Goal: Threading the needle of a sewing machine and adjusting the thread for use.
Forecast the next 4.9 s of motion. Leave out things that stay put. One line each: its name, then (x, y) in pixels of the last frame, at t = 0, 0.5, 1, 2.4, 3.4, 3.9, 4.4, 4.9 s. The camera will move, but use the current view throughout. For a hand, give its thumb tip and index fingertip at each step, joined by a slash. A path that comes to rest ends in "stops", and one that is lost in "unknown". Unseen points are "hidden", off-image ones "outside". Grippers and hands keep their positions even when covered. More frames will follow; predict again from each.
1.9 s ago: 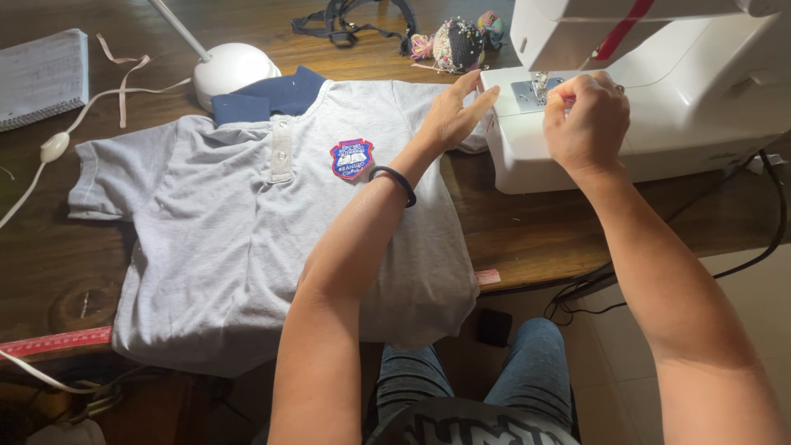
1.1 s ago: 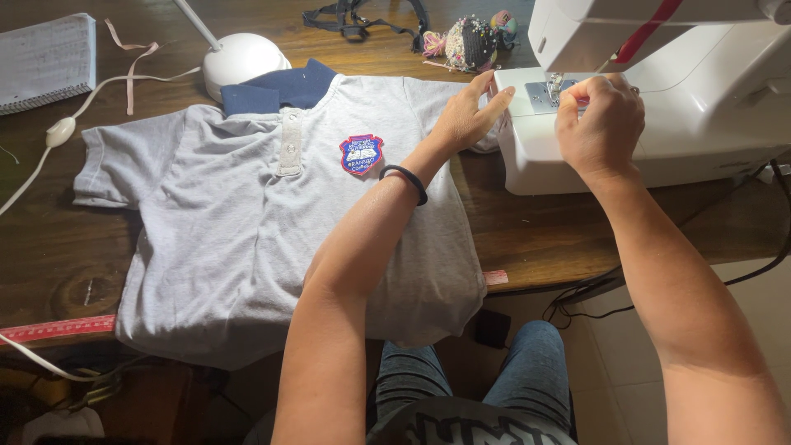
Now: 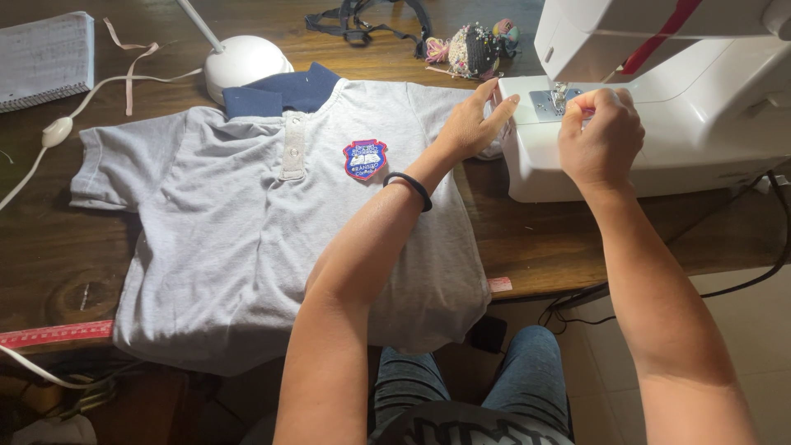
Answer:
left hand: (514, 98)/(504, 84) (515, 99)/(505, 85) (515, 99)/(506, 84) (525, 102)/(549, 90) (559, 92)/(545, 96) (556, 97)/(567, 83) (556, 96)/(543, 99) (556, 96)/(543, 99)

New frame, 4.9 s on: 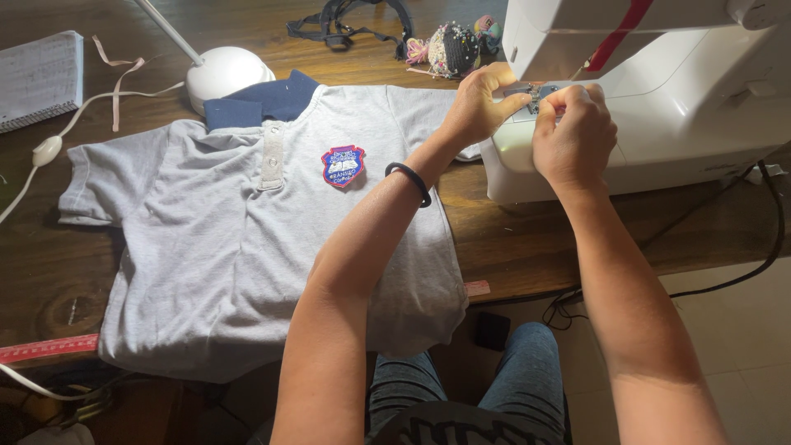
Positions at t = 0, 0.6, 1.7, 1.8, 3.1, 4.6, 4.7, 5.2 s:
left hand: (529, 96)/(516, 98) (530, 95)/(527, 94) (529, 95)/(541, 85) (530, 95)/(541, 85) (535, 89)/(506, 103) (536, 89)/(512, 99) (535, 90)/(518, 97) (532, 90)/(508, 101)

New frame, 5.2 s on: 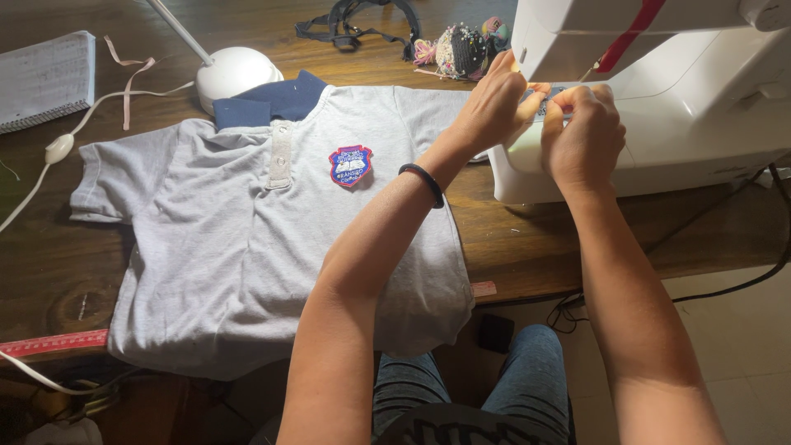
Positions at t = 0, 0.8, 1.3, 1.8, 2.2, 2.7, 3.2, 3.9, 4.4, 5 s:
left hand: (540, 91)/(515, 102) (541, 91)/(513, 103) (540, 91)/(514, 103) (539, 92)/(520, 99) (540, 92)/(519, 102) (540, 93)/(516, 103) (539, 90)/(513, 104) (537, 93)/(513, 103) (539, 91)/(517, 104) (527, 92)/(527, 89)

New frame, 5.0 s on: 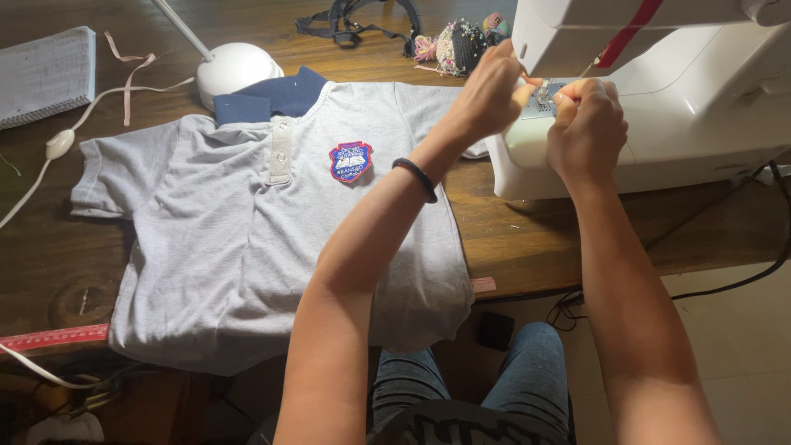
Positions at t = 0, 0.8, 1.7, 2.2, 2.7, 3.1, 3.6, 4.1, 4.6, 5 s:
thin white sewing thread: (551, 94) (541, 99) (542, 98) (541, 101) (546, 93) (552, 99) (550, 96) (544, 97) (538, 98) (535, 100)
left hand: (530, 87)/(530, 85) (538, 97)/(534, 106) (523, 113)/(523, 97) (546, 102)/(535, 111) (530, 86)/(521, 95) (528, 97)/(532, 91) (528, 98)/(529, 90) (541, 92)/(540, 98) (537, 93)/(535, 103) (537, 95)/(528, 106)
right hand: (568, 99)/(564, 100) (548, 97)/(551, 102) (549, 99)/(550, 104) (542, 96)/(548, 100) (561, 97)/(564, 101) (563, 102)/(563, 102) (562, 104)/(559, 108) (552, 96)/(556, 101) (537, 98)/(544, 97) (529, 107)/(541, 99)

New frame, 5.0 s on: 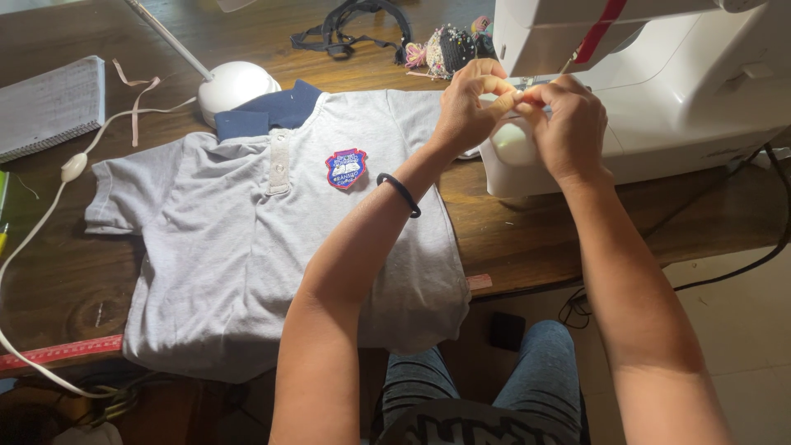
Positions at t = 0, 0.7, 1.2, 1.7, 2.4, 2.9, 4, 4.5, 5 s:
thin white sewing thread: (518, 100) (527, 95) (532, 97) stops
left hand: (519, 95)/(511, 106) (517, 95)/(516, 94) (511, 98)/(514, 81) (475, 79)/(474, 58) (484, 101)/(500, 83) (485, 102)/(502, 84) (487, 101)/(504, 85) (488, 101)/(503, 86) (491, 103)/(517, 82)
right hand: (513, 107)/(524, 99) (538, 96)/(543, 98) stops

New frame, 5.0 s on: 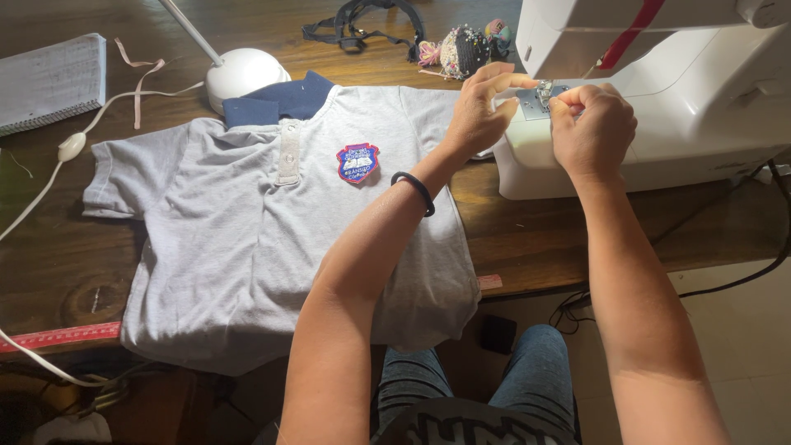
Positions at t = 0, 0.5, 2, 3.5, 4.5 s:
left hand: (507, 105)/(534, 85) (494, 88)/(496, 72) (508, 90)/(515, 75) stops

